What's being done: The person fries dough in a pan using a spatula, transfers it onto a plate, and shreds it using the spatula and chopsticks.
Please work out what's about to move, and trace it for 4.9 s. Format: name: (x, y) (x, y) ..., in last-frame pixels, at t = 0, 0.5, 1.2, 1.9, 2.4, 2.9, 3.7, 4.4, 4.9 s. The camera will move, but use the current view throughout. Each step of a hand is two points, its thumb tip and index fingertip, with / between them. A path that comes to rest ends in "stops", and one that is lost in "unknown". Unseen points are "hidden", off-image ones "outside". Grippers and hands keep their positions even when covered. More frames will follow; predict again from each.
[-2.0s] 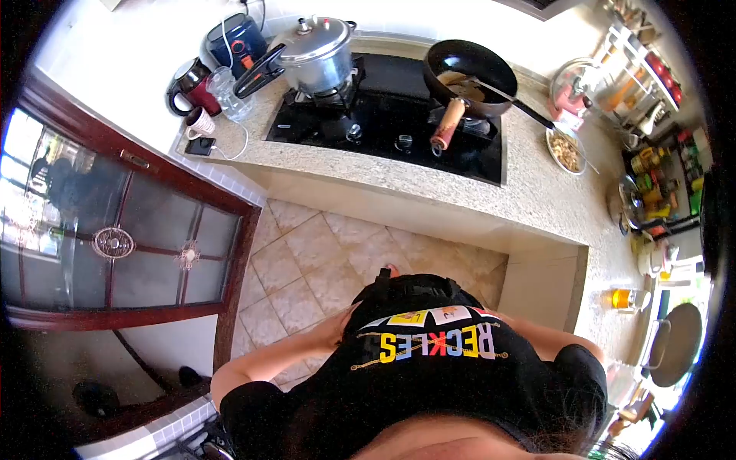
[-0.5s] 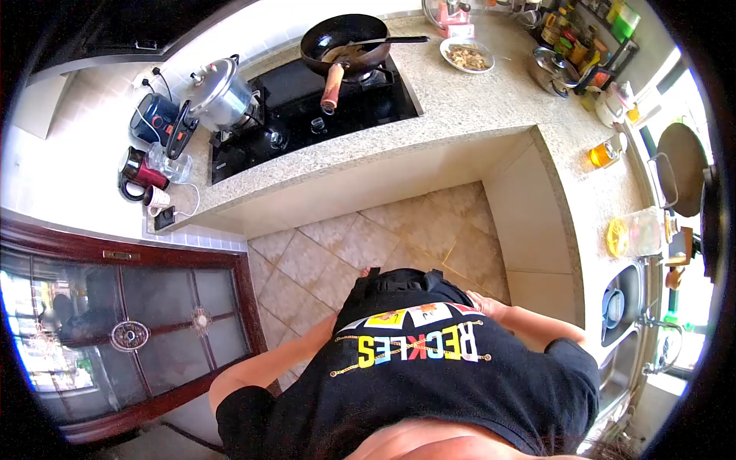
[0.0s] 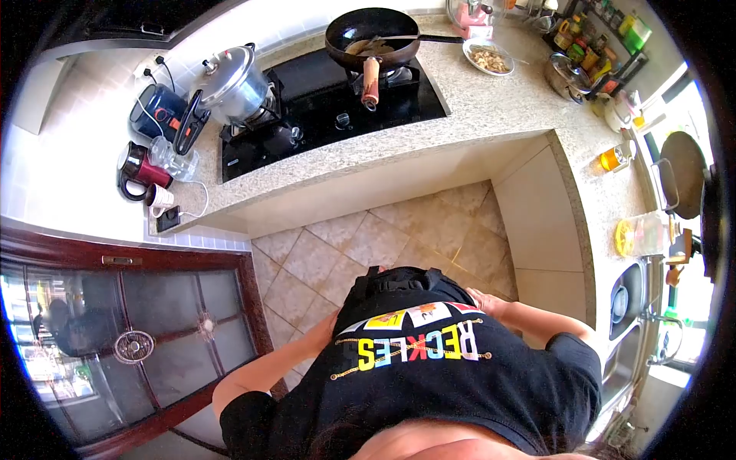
large plastic oil jug with yellow cap: (644, 236) (644, 236) (644, 236) (644, 236) (644, 236) (646, 238) (637, 347) outside outside
left hand: (348, 338)/(346, 308) (326, 327)/(331, 303) (344, 307)/(361, 292) (427, 360)/(441, 344) (593, 291)/(611, 283) (662, 239)/(665, 224) (661, 353)/(666, 346) outside unknown
right hand: (467, 329)/(453, 295) (454, 334)/(440, 296) (453, 380)/(457, 340) (483, 418)/(497, 394) (495, 433)/(512, 416) (516, 400)/(522, 397) (506, 403)/(533, 406) outside outside

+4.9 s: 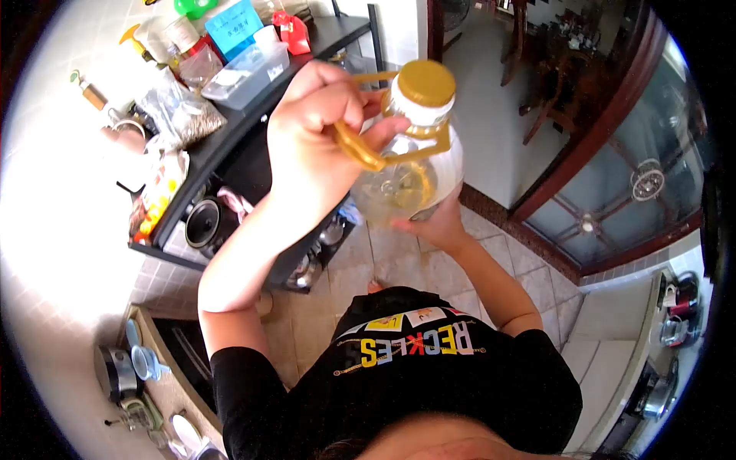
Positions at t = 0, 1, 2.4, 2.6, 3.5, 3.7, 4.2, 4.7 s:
large plastic oil jug with yellow cap: (408, 161) (323, 0) hidden hidden hidden hidden hidden hidden
left hand: (400, 128)/(353, 130) outside (473, 343)/(468, 351) (504, 348)/(503, 353) (531, 372)/(529, 372) (547, 394)/(546, 393) outside unknown
right hand: (393, 223)/(458, 150) (324, 3)/outside (434, 334)/(432, 342) (467, 384)/(468, 391) outside outside outside unknown

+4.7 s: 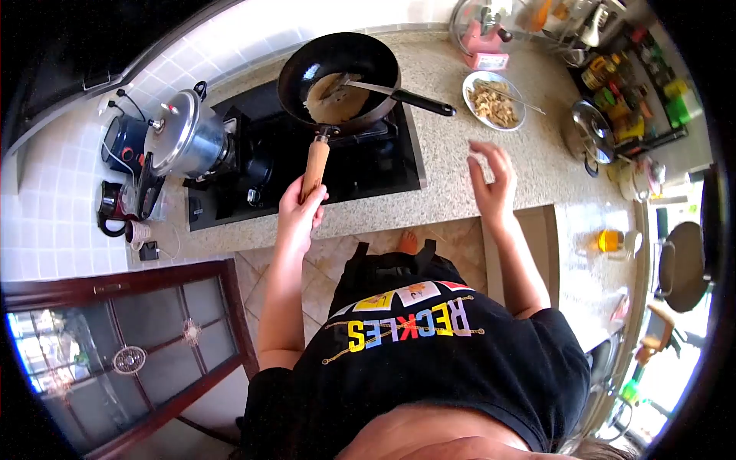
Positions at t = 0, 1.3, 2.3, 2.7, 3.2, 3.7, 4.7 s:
metal spatula with black handle: (389, 92) (369, 95) (370, 99) (367, 78) (384, 101) (360, 71) (369, 74)
flat round dough pancake: (336, 99) (323, 92) (331, 99) (324, 84) (342, 100) (318, 78) (318, 73)
left hand: (322, 185)/(319, 173) (304, 187)/(312, 183) stops
right hand: (469, 161)/(470, 146) (418, 109)/(401, 93) (406, 113)/(394, 98) (399, 99)/(388, 83) (424, 109)/(412, 95) (393, 91)/(387, 76) (392, 92)/(391, 82)

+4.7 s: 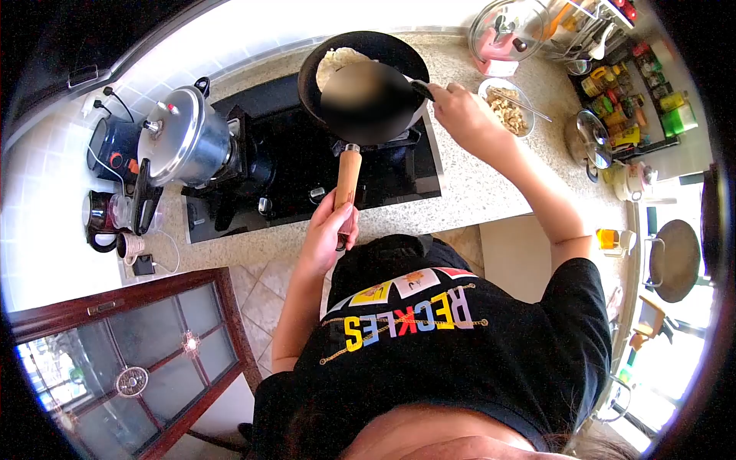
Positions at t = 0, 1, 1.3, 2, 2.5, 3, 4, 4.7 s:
metal spatula with black handle: (408, 82) (412, 86) (432, 100) (411, 79) (434, 105) (407, 78) (408, 90) (443, 107)
flat round dough pancake: (346, 75) (345, 83) (363, 100) (361, 91) (367, 103) (356, 91) (355, 101) (374, 109)
right hand: (440, 106)/(437, 95) (436, 107)/(426, 88) (477, 123)/(464, 105) (458, 105)/(448, 91) (488, 123)/(474, 108) (454, 102)/(443, 87) (455, 114)/(443, 98) (500, 127)/(485, 115)

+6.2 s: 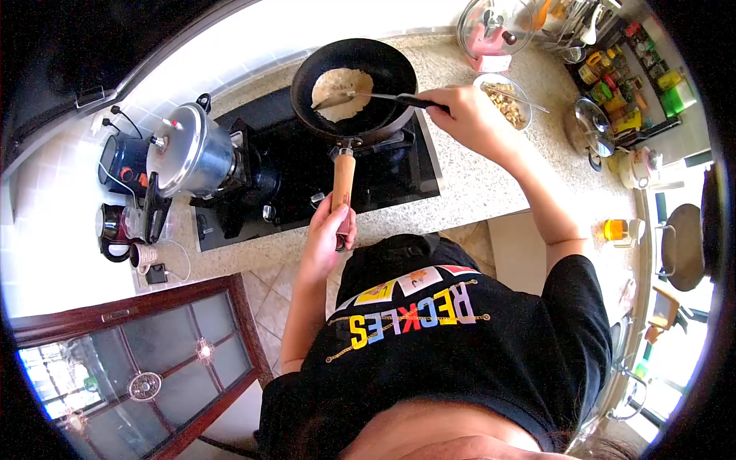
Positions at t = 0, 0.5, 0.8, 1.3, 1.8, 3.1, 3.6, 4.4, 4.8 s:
metal spatula with black handle: (384, 97) (402, 98) (416, 110) (379, 82) (418, 105) (407, 113) (386, 87) (380, 90) (402, 96)
flat round dough pancake: (342, 93) (352, 104) (358, 109) (342, 96) (360, 110) (355, 110) (336, 90) (338, 90) (349, 99)
right hand: (431, 111)/(423, 99) (444, 118)/(435, 106) (472, 130)/(460, 120) (423, 106)/(415, 93) (471, 126)/(459, 114) (449, 127)/(440, 115) (426, 108)/(417, 95) (424, 103)/(415, 91) (448, 113)/(438, 102)

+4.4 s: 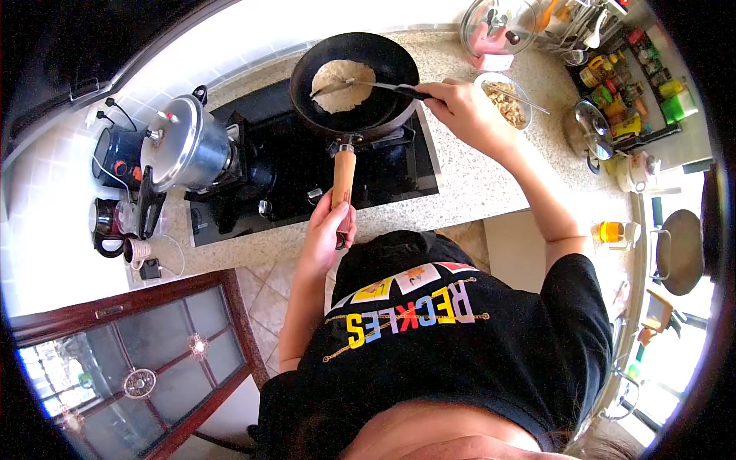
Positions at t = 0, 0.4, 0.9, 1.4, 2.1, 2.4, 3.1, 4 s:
metal spatula with black handle: (384, 86) (406, 93) (398, 103) (385, 87) (382, 88) (380, 73) (427, 104) (376, 101)
flat round dough pancake: (342, 85) (352, 94) (353, 101) (339, 89) (337, 86) (334, 83) (364, 109) (331, 96)
right hand: (429, 102)/(420, 89) (453, 113)/(443, 100) (440, 119)/(431, 108) (426, 110)/(418, 94) (425, 110)/(417, 101) (425, 102)/(414, 86) (482, 119)/(470, 105) (418, 125)/(405, 108)

